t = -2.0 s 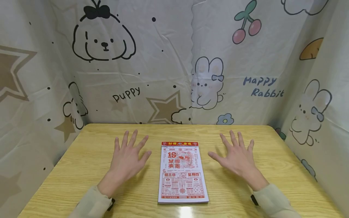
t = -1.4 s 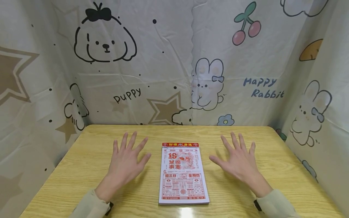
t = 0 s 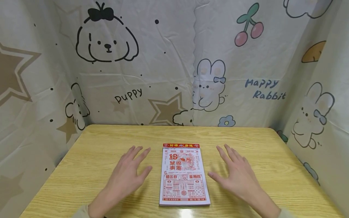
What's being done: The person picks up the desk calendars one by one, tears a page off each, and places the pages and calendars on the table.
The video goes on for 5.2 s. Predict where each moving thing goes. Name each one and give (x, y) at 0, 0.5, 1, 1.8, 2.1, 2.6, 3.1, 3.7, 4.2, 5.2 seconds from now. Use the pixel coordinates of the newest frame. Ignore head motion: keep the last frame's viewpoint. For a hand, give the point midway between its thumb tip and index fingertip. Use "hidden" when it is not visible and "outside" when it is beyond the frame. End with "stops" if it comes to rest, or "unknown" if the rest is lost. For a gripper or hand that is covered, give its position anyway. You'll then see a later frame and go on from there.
red-printed calendar page numbered 19: (183, 175) (183, 175) (183, 175) (183, 175) (183, 175) (184, 175) (184, 175) (183, 173) (184, 164) (187, 158)
left hand: (152, 156) (162, 172) (162, 177) (164, 178) (161, 174) (160, 172) (162, 172) (162, 172) (163, 172) (165, 171)
right hand: (211, 157) (198, 167) (190, 174) (188, 177) (185, 179) (183, 181) (183, 183) (185, 179) (192, 165) (190, 165)

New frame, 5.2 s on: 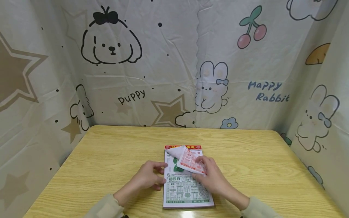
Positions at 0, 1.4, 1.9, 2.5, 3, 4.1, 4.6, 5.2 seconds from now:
red-printed calendar page numbered 19: (189, 159) (199, 166) (200, 166) (200, 166) (200, 167) (201, 167) stops
right hand: (192, 167) (205, 157) (207, 158) (208, 157) (207, 158) (210, 160) stops

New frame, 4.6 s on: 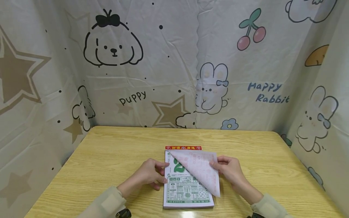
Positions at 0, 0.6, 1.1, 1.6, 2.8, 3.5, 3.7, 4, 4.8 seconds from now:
red-printed calendar page numbered 19: (202, 168) (203, 167) (203, 166) (203, 166) (204, 168) (205, 168) (205, 168) (207, 166) (209, 166)
right hand: (210, 160) (212, 159) (211, 158) (209, 157) (213, 159) (214, 159) (214, 159) (217, 158) (220, 158)

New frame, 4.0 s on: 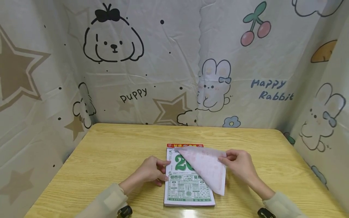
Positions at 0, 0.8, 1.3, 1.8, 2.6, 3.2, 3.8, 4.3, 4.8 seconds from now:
red-printed calendar page numbered 19: (209, 165) (211, 164) (211, 165) (215, 164) (217, 165) (220, 157) (219, 149) (221, 148) (222, 147)
right hand: (219, 157) (222, 156) (223, 155) (228, 154) (230, 154) (235, 154) (238, 153) (242, 152) (243, 151)

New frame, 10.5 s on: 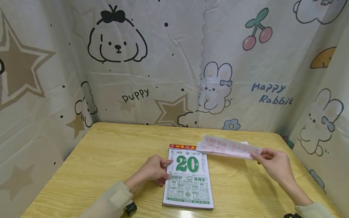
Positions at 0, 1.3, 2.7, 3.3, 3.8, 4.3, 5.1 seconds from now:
red-printed calendar page numbered 19: (228, 148) (232, 148) (251, 152) (236, 166) (237, 172) (239, 175) (238, 177)
right hand: (252, 153) (255, 149) (271, 154) (253, 181) (250, 193) (239, 195) (234, 179)

